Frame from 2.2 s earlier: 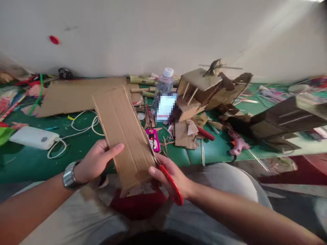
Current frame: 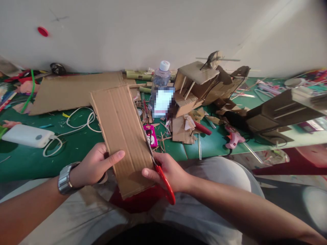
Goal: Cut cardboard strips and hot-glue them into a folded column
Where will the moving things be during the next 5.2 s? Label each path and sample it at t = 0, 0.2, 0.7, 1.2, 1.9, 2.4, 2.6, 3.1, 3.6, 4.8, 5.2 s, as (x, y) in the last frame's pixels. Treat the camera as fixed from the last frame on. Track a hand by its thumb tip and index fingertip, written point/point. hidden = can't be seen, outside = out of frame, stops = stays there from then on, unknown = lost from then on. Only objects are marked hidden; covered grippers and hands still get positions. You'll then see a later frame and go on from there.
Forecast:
rectangular cardboard strip: (122, 140) (121, 138) (121, 137) (125, 143) (124, 142) (128, 147) (128, 147) (128, 148) (127, 148) (130, 168) (130, 168)
left hand: (127, 151)/(135, 147) (126, 152)/(134, 145) (127, 153)/(136, 147) (132, 157)/(139, 154) (129, 156)/(137, 151) (133, 163)/(142, 158) (135, 165)/(143, 158) (135, 164)/(142, 158) (128, 158)/(135, 156) (128, 151)/(128, 154) (128, 150)/(127, 151)
right hand: (140, 176)/(142, 169) (141, 174)/(143, 169) (142, 175)/(138, 164) (141, 174)/(140, 165) (143, 172)/(144, 167) (143, 175)/(140, 162) (143, 176)/(137, 153) (141, 177)/(148, 168) (144, 172)/(150, 169) (140, 181)/(134, 165) (138, 183)/(144, 175)

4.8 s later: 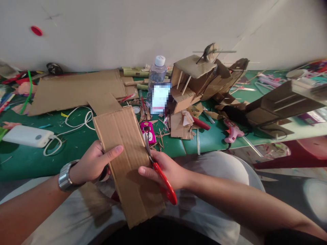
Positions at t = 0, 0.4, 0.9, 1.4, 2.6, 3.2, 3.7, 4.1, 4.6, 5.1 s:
rectangular cardboard strip: (128, 163) (127, 164) (126, 162) (129, 167) (129, 170) (130, 168) (133, 174) (133, 173) (132, 172) (135, 178)
left hand: (125, 147)/(125, 150) (125, 146)/(124, 148) (124, 145)/(123, 148) (127, 153)/(128, 153) (129, 154)/(129, 152) (129, 153)/(130, 153) (132, 160)/(134, 156) (131, 161)/(134, 153) (130, 161)/(134, 154) (134, 165)/(141, 153)
right hand: (137, 175)/(131, 161) (134, 177)/(142, 170) (134, 179)/(148, 170) (135, 173)/(133, 159) (133, 173)/(148, 167) (136, 168)/(144, 167) (136, 173)/(133, 153) (134, 174)/(142, 165) (135, 173)/(144, 166) (135, 169)/(144, 163)

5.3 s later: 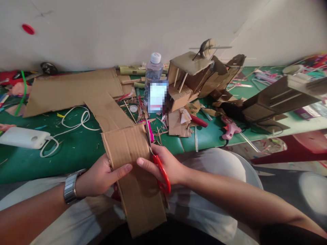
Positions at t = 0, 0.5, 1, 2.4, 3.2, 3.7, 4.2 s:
red-handled scissors: (154, 156) (153, 154) (153, 155) (161, 141) (159, 147) (153, 151) (152, 147)
rectangular cardboard strip: (134, 177) (133, 180) (134, 179) (129, 180) (122, 157) (58, 109) (68, 125)
left hand: (133, 164)/(142, 152) (130, 162)/(138, 148) (131, 162)/(139, 152) (127, 158)/(134, 149) (116, 140)/(120, 136) (63, 105)/(63, 101) (64, 113)/(56, 113)
right hand: (133, 167)/(143, 161) (133, 164)/(141, 159) (133, 161)/(151, 161) (150, 138)/(153, 149) (138, 156)/(148, 154) (138, 164)/(144, 151) (139, 164)/(144, 147)

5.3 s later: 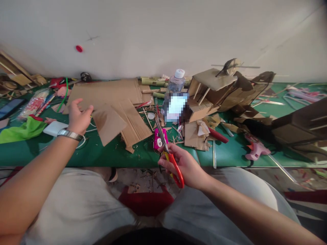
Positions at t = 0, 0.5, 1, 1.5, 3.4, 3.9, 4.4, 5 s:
red-handled scissors: (168, 152) (166, 152) (168, 152) (173, 148) (174, 145) (174, 143) (177, 145) (174, 148)
creased cardboard strip: (133, 124) (130, 122) (130, 117) (139, 119) (121, 123) (105, 156) (125, 139) (133, 125)
left hand: (95, 107)/(86, 100) (136, 146)/(134, 138) (127, 137)/(135, 130) (134, 139)/(147, 133) (114, 135)/(126, 133) (51, 114)/(62, 115) (117, 125)/(122, 132) (144, 149)/(146, 139)
right hand: (156, 162)/(159, 152) (156, 162)/(158, 153) (157, 162)/(159, 154) (164, 150)/(166, 149) (161, 150)/(167, 146) (163, 146)/(167, 145) (162, 152)/(169, 147) (159, 151)/(166, 148)

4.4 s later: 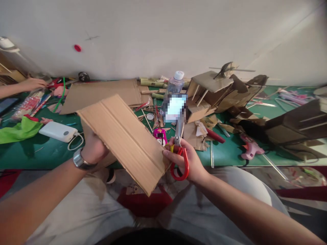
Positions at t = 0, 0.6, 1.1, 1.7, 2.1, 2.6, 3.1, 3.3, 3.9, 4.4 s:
red-handled scissors: (178, 146) (174, 149) (163, 157) (164, 157) (164, 156) (164, 155) (165, 157) (165, 157) (166, 158) (166, 160)
creased cardboard strip: (127, 140) (134, 125) (118, 106) (127, 115) (126, 115) (125, 115) (124, 114) (125, 114) (129, 116) (130, 118)
left hand: (118, 126)/(123, 132) (145, 150)/(146, 140) (125, 127)/(124, 119) (136, 134)/(134, 126) (134, 134)/(133, 126) (134, 134)/(133, 125) (134, 134)/(132, 124) (133, 134)/(132, 124) (138, 143)/(139, 133) (137, 143)/(139, 134)
right hand: (163, 152)/(170, 147) (160, 152)/(167, 149) (153, 164)/(155, 160) (159, 159)/(158, 163) (159, 158)/(159, 162) (158, 157)/(161, 164) (158, 158)/(162, 162) (157, 158)/(161, 163) (156, 161)/(157, 164) (152, 166)/(160, 165)

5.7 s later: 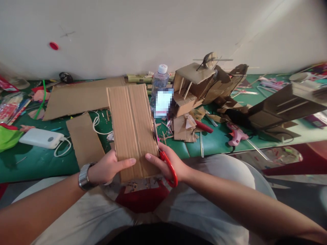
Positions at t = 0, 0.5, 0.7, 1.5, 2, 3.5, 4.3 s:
creased cardboard strip: (133, 131) (115, 116) (117, 117) (120, 121) (120, 121) (123, 126) (127, 127)
left hand: (137, 157)/(142, 145) (126, 139)/(128, 132) (126, 141)/(128, 133) (129, 146)/(131, 135) (129, 145)/(131, 137) (138, 150)/(139, 142) (139, 156)/(142, 145)
right hand: (144, 157)/(144, 151) (145, 157)/(145, 150) (143, 162)/(144, 153) (143, 158)/(150, 160) (143, 160)/(151, 160) (142, 158)/(154, 159) (145, 157)/(147, 154)

